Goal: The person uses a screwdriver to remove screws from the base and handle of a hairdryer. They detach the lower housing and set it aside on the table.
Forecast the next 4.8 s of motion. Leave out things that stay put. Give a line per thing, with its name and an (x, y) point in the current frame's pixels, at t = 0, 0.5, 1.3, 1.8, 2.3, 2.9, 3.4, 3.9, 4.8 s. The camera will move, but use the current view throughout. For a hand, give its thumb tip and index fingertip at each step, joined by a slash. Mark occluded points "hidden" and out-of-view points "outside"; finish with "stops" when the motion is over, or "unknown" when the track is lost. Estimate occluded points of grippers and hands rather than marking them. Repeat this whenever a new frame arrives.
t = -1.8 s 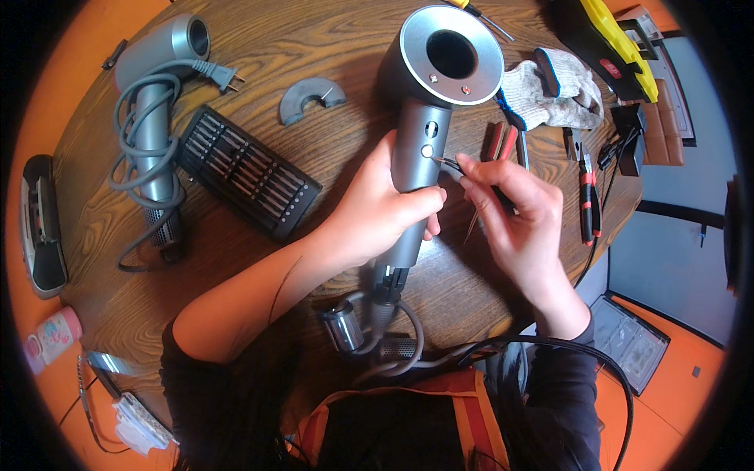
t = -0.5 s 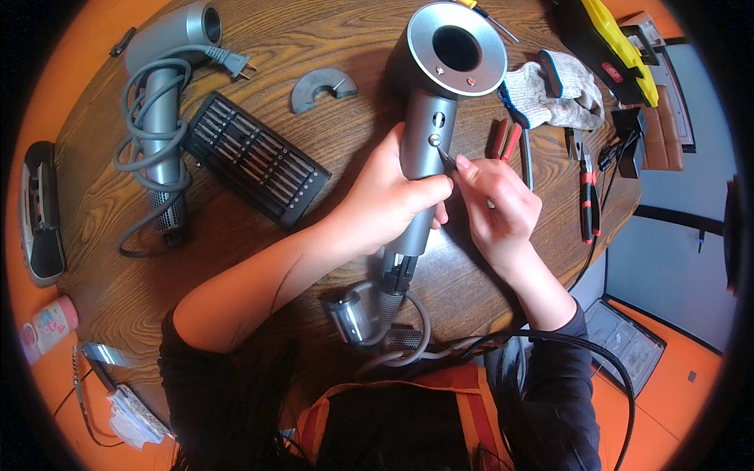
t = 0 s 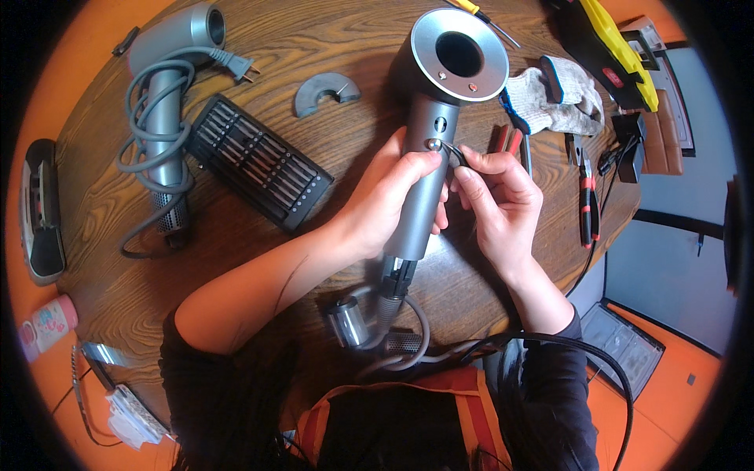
black tweezers: (469, 168) (477, 155) (489, 152) (491, 161) (481, 166) (472, 162) (463, 160) (478, 159) (470, 128)
small round silver button cap: (432, 145) (370, 119) (265, 88) stops
left hand: (432, 149)/(443, 147) (433, 145)/(442, 147) (451, 159)/(443, 145) (416, 134)/(440, 161) (458, 187)/(444, 147) (458, 193)/(435, 154) (456, 192)/(433, 151) (450, 193)/(429, 149) (448, 193)/(431, 144)
right hand: (458, 173)/(459, 152) (470, 169)/(470, 149) (483, 165)/(487, 142) (485, 169)/(483, 153) (476, 173)/(478, 165) (466, 188)/(469, 152) (464, 180)/(465, 154) (478, 166)/(483, 158) (494, 164)/(481, 140)

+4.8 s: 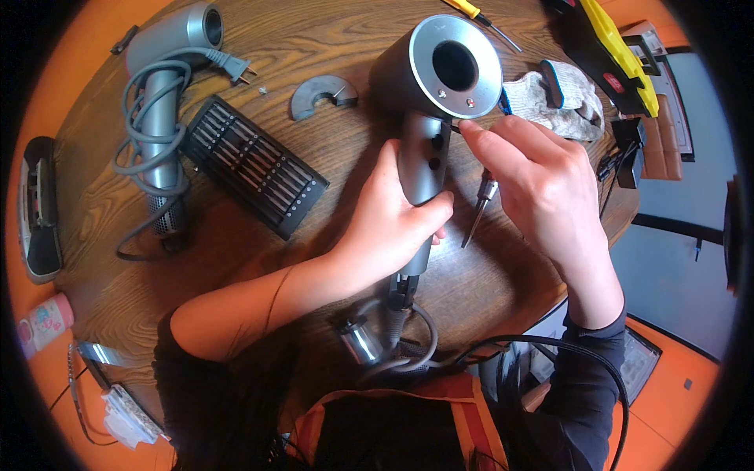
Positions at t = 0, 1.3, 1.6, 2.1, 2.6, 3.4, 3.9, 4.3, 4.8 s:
dark gray hair dryer with open handle base: (424, 147) (412, 131) (411, 131) (409, 127) (413, 122) (368, 104) (362, 116) (373, 102) outside
black tweezers: (469, 133) (455, 107) stops
red-handled flathead screwdriver: (488, 188) (488, 188) (488, 188) (505, 190) (545, 234) (532, 233) (546, 177) (574, 159) hidden
gray C-shaped plastic cover: (322, 89) (322, 89) (322, 89) (322, 89) (322, 89) (322, 89) (294, 107) (335, 23) hidden
left hand: (446, 199)/(429, 148) (385, 116)/(431, 172) (385, 113)/(433, 172) (388, 108)/(430, 167) (393, 102)/(431, 132) (344, 92)/(386, 118) (340, 115)/(384, 107) (339, 115)/(394, 95) unknown
right hand: (492, 170)/(480, 146) (502, 136)/(481, 108) (510, 182)/(487, 152) (506, 184)/(501, 162) (514, 190)/(531, 183) (489, 207)/(530, 164) (516, 164)/(516, 131) (521, 152)/(550, 113) unknown

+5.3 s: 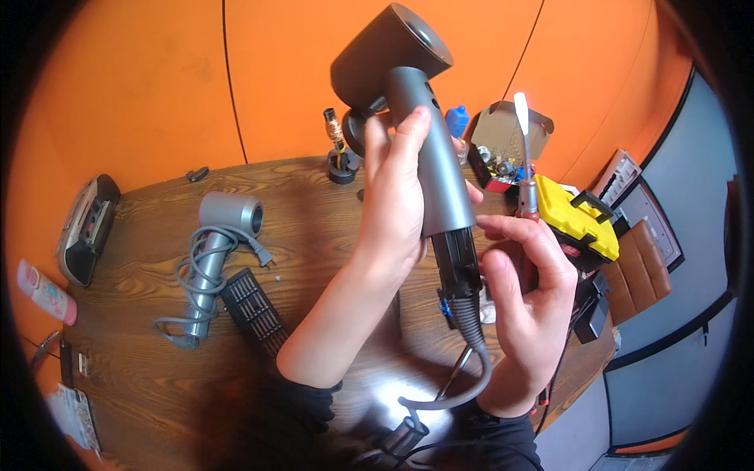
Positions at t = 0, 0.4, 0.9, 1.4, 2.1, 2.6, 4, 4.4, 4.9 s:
dark gray hair dryer with open handle base: (418, 124) (424, 119) (477, 134) (578, 261) (525, 252) (553, 259) (458, 292) (432, 320) (426, 320)
red-handled flathead screwdriver: (528, 194) (471, 212) (526, 203) hidden hidden hidden hidden hidden hidden
gray C-shaped plastic cover: (355, 127) (320, 103) (383, 97) (552, 237) (512, 197) (444, 181) (336, 251) stops
left hand: (417, 108)/(420, 119) (453, 126)/(413, 118) (492, 175)/(448, 133) (554, 302)/(551, 242) (513, 222)/(503, 171) (452, 203)/(445, 165) (398, 314)/(417, 316) (417, 380)/(430, 346) (413, 385)/(427, 349)
right hand: (481, 256)/(491, 231) (426, 273)/(462, 253) (495, 244)/(515, 250) (637, 228)/(616, 195) (597, 200)/(571, 176) (603, 198)/(563, 174) (517, 225)/(480, 214) (481, 250)/(440, 240) (492, 254)/(449, 238)

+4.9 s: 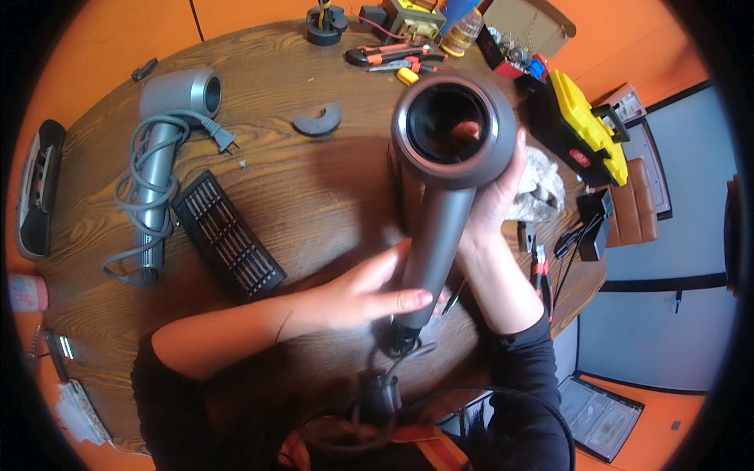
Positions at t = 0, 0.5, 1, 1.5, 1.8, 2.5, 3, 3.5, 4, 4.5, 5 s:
dark gray hair dryer with open handle base: (443, 214) (417, 201) (409, 197) (402, 201) (402, 200) (404, 210) (402, 213) (403, 211) (406, 219) stops
red-handled flathead screwdriver: hidden (588, 168) (479, 271) (455, 279) (437, 293) (451, 273) (482, 255) (484, 269) (567, 287) (520, 337) (482, 349)
left hand: (428, 301)/(439, 250) (420, 298)/(428, 250) (402, 235)/(412, 238) (419, 258)/(411, 229) (419, 271)/(408, 229) (414, 254)/(416, 212) (421, 261)/(410, 215) (423, 263)/(414, 218) (430, 274)/(410, 231) (424, 275)/(412, 226) (421, 281)/(415, 234)
right hand: (529, 141)/(477, 111) (547, 193)/(566, 168) (452, 298)/(472, 258) (441, 312)/(444, 286) (398, 338)/(428, 306) (435, 305)/(425, 263) (481, 276)/(453, 250) (468, 308)/(498, 263) (578, 338)/(590, 289) (562, 368)/(584, 321) (496, 404)/(543, 368)

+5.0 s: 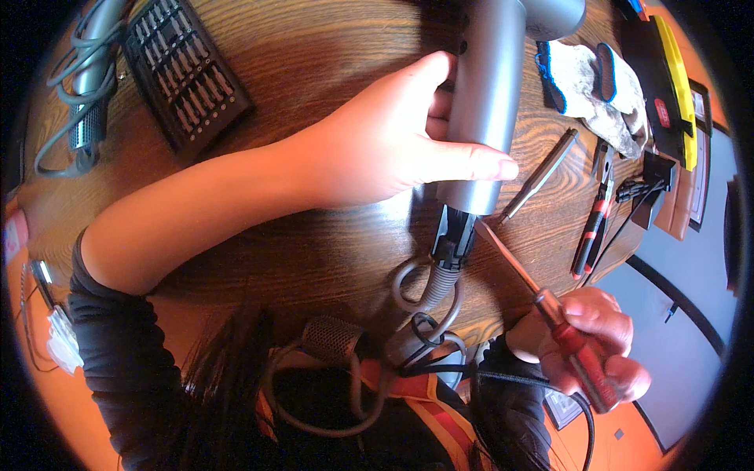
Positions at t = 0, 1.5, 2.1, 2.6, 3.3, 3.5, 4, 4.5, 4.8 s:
dark gray hair dryer with open handle base: (489, 73) (493, 75) (503, 76) (516, 86) (474, 103) (469, 104) (467, 113) stops
red-handled flathead screwdriver: (550, 306) (567, 308) (560, 295) (568, 286) (522, 316) (508, 313) (493, 318) (479, 319) (460, 318)
left hand: (489, 169)/(488, 97) (471, 209)/(483, 91) (490, 190)/(484, 103) (507, 193)/(479, 113) (498, 95)/(516, 122) (506, 117)/(498, 136) (504, 110)/(485, 161) (514, 111)/(490, 155) (521, 95)/(508, 111)
right hand: (545, 397)/(616, 370) (582, 405)/(640, 355) (549, 392)/(637, 353) (588, 355)/(645, 305) (549, 345)/(544, 311) (528, 339)/(522, 318) (511, 339)/(506, 318) (508, 343)/(498, 320) (480, 333)/(479, 315)

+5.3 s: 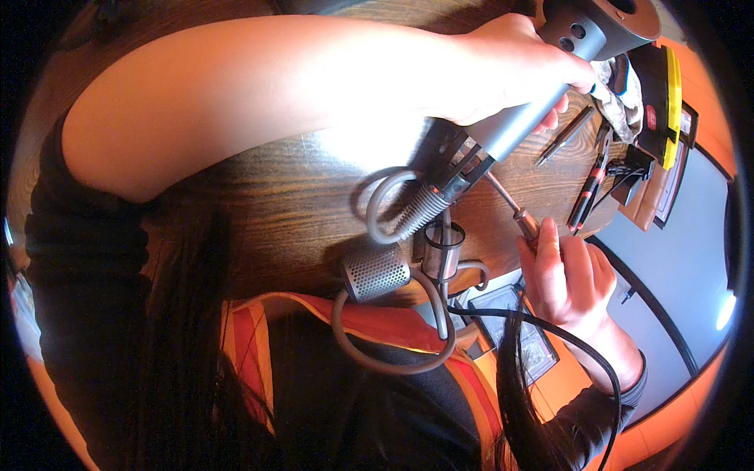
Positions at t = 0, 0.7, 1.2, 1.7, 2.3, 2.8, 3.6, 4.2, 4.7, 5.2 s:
dark gray hair dryer with open handle base: (549, 73) (548, 71) (549, 74) (655, 99) hidden hidden hidden hidden hidden hidden
red-handled flathead screwdriver: (527, 224) (530, 226) (532, 226) (599, 272) (625, 205) (620, 255) (615, 271) (638, 296) (604, 201) (575, 153)
right hand: (527, 241)/(541, 220) (525, 249)/(543, 225) (529, 252)/(551, 239) (586, 290)/(619, 269) (595, 191)/(595, 188) (606, 238)/(603, 215) (616, 279)/(583, 271) (652, 293)/(614, 286) (589, 247)/(620, 231) (563, 167)/(577, 159)

